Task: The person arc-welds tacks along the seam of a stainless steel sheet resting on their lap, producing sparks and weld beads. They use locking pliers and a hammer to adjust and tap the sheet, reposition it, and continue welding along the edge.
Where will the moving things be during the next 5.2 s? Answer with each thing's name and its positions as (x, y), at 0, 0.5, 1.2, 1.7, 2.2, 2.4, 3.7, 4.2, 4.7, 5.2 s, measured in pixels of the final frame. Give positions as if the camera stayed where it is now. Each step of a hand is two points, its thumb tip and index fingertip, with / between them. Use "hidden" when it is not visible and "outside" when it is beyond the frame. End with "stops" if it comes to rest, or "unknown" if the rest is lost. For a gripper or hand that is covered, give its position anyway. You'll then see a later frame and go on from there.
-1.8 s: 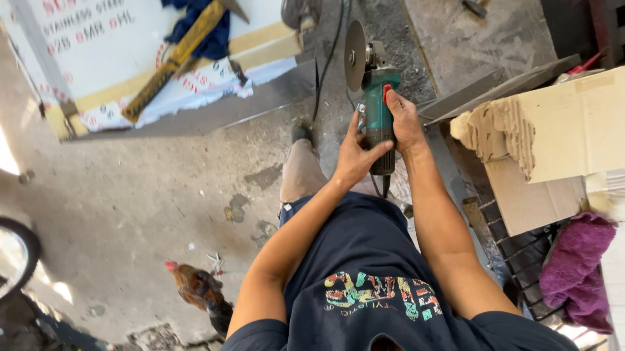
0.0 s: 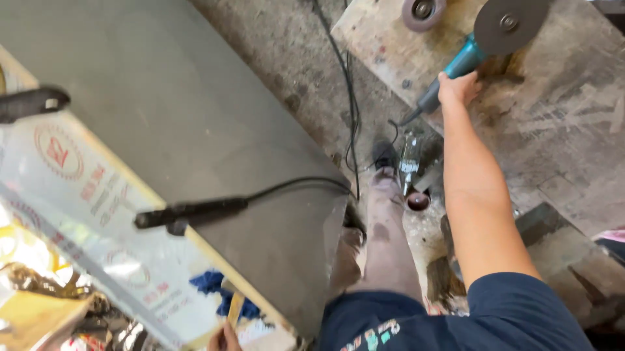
teal angle grinder: (469, 59) (418, 164) (418, 164) (418, 164) hidden hidden hidden hidden hidden hidden
yellow-handled hammer: (233, 310) (242, 296) (240, 300) (236, 313) (241, 300) (239, 296) (251, 255) (300, 263) stops
black welding electrode holder: (190, 214) (190, 214) (203, 205) (211, 200) outside outside outside outside (356, 346) (355, 345)
left hand: (227, 320)/(228, 322) (228, 301)/(224, 302) (252, 299)/(238, 294) (248, 306)/(234, 301) (253, 297)/(240, 292) (251, 298)/(237, 297) (309, 274)/(297, 250) (347, 300)/(334, 274) stops
right hand: (443, 69)/(479, 66) (425, 187)/(423, 187) (382, 288)/(383, 281) (226, 188)/(221, 168) (395, 304)/(391, 295) (410, 342)/(407, 331) outside/(404, 342) outside/(374, 335) (340, 346)/(358, 323) (338, 346)/(358, 324)

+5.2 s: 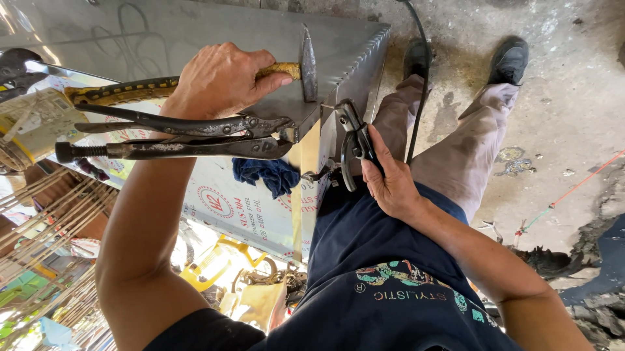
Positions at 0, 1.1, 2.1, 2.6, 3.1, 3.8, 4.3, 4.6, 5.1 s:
black welding electrode holder: (358, 141) (359, 140) (360, 138) (360, 138) (360, 139) (363, 139) (359, 139) (360, 139) (382, 135)
left hand: (288, 79)/(267, 69) (288, 82)/(266, 70) (288, 83)/(264, 73) (289, 83)/(264, 73) (288, 83)/(264, 73) (288, 82)/(261, 77) (290, 83)/(265, 74) (275, 79)/(278, 68) (283, 65)/(263, 58)
right hand: (364, 166)/(373, 127) (364, 163)/(372, 124) (367, 162)/(375, 123) (366, 162)/(373, 122) (366, 162)/(372, 124) (369, 163)/(377, 124) (366, 162)/(373, 124) (366, 161)/(373, 123) (385, 158)/(396, 120)

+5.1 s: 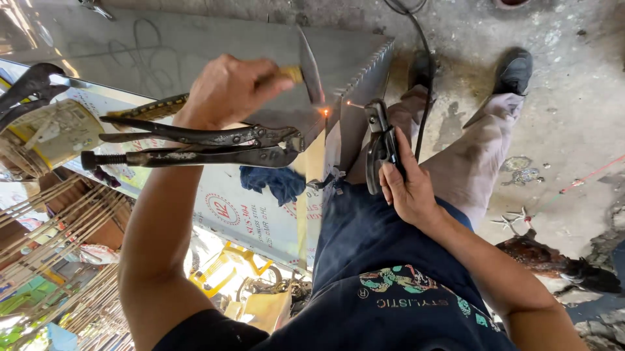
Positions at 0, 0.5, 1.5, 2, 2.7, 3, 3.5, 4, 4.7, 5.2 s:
yellow-handled hammer: (229, 90) (233, 96) (222, 102) (127, 240) (332, 187) (327, 188) (177, 199) (224, 93) (219, 85) (218, 86)
black welding electrode holder: (385, 143) (390, 142) (376, 154) (428, 110) (451, 70) (439, 80) (427, 92) (394, 157) (357, 152) (356, 149)
left hand: (289, 78)/(270, 71) (299, 95)/(283, 83) (277, 102)/(259, 94) (110, 241)/(114, 226) (358, 155)/(331, 140) (351, 154)/(327, 138) (172, 179)/(187, 186) (292, 92)/(253, 96) (294, 97)/(249, 94) (295, 98)/(249, 95)
right hand: (387, 166)/(398, 129) (394, 165)/(405, 126) (384, 173)/(387, 134) (434, 132)/(443, 84) (467, 92)/(465, 37) (454, 102)/(447, 52) (436, 115)/(440, 62) (402, 182)/(409, 139) (367, 177)/(373, 137) (368, 175)/(373, 134)

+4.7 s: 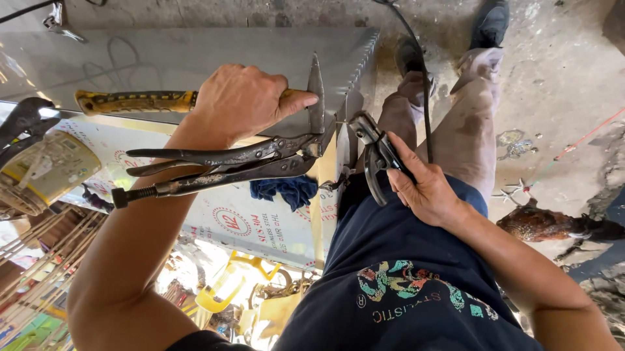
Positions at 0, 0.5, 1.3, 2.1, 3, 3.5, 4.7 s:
yellow-handled hammer: (232, 100) (232, 101) (235, 102) (232, 101) (232, 103) (233, 103) (255, 84)
black welding electrode holder: (378, 151) (377, 149) (374, 149) (374, 155) (374, 154) (391, 140) (424, 118)
left hand: (312, 104)/(262, 105) (313, 105)/(263, 106) (310, 117)/(282, 104) (313, 107)/(266, 106) (313, 102)/(280, 105) (312, 107)/(266, 106) (332, 97)/(287, 91)
right hand: (392, 176)/(393, 134) (394, 173)/(392, 132) (390, 173)/(385, 135) (391, 180)/(386, 137) (393, 177)/(385, 137) (403, 165)/(403, 123) (430, 143)/(438, 101)

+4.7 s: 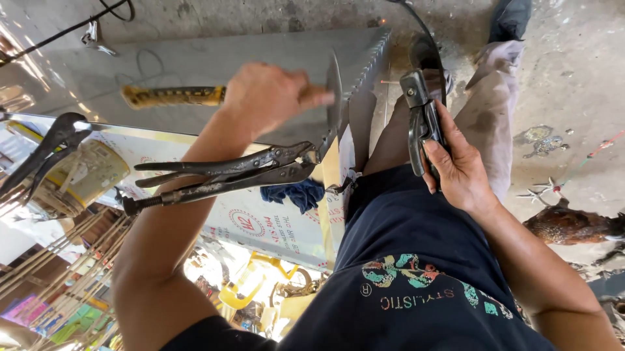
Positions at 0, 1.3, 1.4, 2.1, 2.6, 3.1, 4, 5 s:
yellow-handled hammer: (256, 96) (313, 252) (336, 244) (355, 187) (359, 167) (373, 171) (429, 78) (387, 73)
black welding electrode holder: (423, 121) (479, 70) (486, 66) (435, 58) (381, 29) (405, 45) (408, 93) (377, 177)
left hand: (329, 105)/(287, 100) (320, 231)/(308, 232) (344, 227)/(328, 224) (358, 160)/(328, 167) (356, 151)/(339, 161) (365, 156)/(349, 165) (419, 96)/(402, 107) (376, 205)/(361, 185)
right hand: (429, 147)/(437, 104) (492, 84)/(482, 30) (497, 82)/(488, 26) (437, 75)/(439, 25) (391, 40)/(376, 4) (417, 57)/(408, 22) (428, 93)/(424, 92) (386, 81)/(383, 82)

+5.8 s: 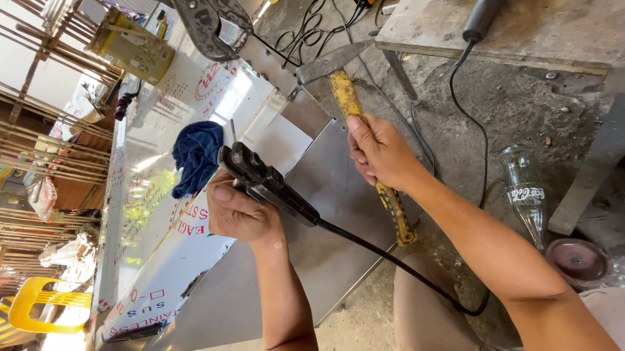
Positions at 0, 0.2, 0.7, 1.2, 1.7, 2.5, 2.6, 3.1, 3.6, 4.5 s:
yellow-handled hammer: (361, 132) (378, 116) (384, 114) (383, 121) (391, 111) (385, 117) (386, 122) (383, 119) (379, 129) (422, 168)
black welding electrode holder: (266, 182) (265, 184) (265, 183) (267, 183) (271, 181) (273, 182) (273, 181) (273, 180) (273, 181) (424, 156)
left hand: (216, 188)/(241, 172) (216, 187)/(243, 170) (218, 185)/(243, 174) (218, 184)/(242, 174) (222, 184)/(245, 176) (226, 187)/(252, 182) (227, 188)/(253, 184) (226, 185)/(246, 172) (227, 187)/(254, 180) (410, 153)/(390, 165)
right hand: (351, 122)/(356, 146) (368, 107)/(375, 130) (368, 109)/(382, 121) (365, 116)/(378, 123) (371, 108)/(377, 121) (371, 116)/(380, 122) (369, 119)/(384, 125) (366, 115)/(384, 123) (366, 123)/(376, 137) (403, 194)/(407, 178)

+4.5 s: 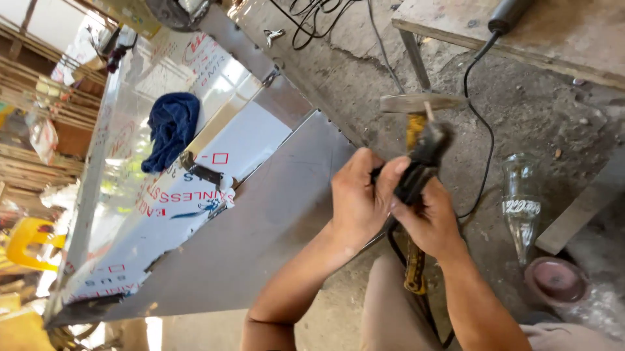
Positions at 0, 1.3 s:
yellow-handled hammer: (417, 175) (311, 155)
black welding electrode holder: (418, 168) (453, 140)
left hand: (403, 163)/(380, 171) (334, 133)/(322, 153)
right hand: (392, 200)/(398, 184) (441, 169)/(439, 164)

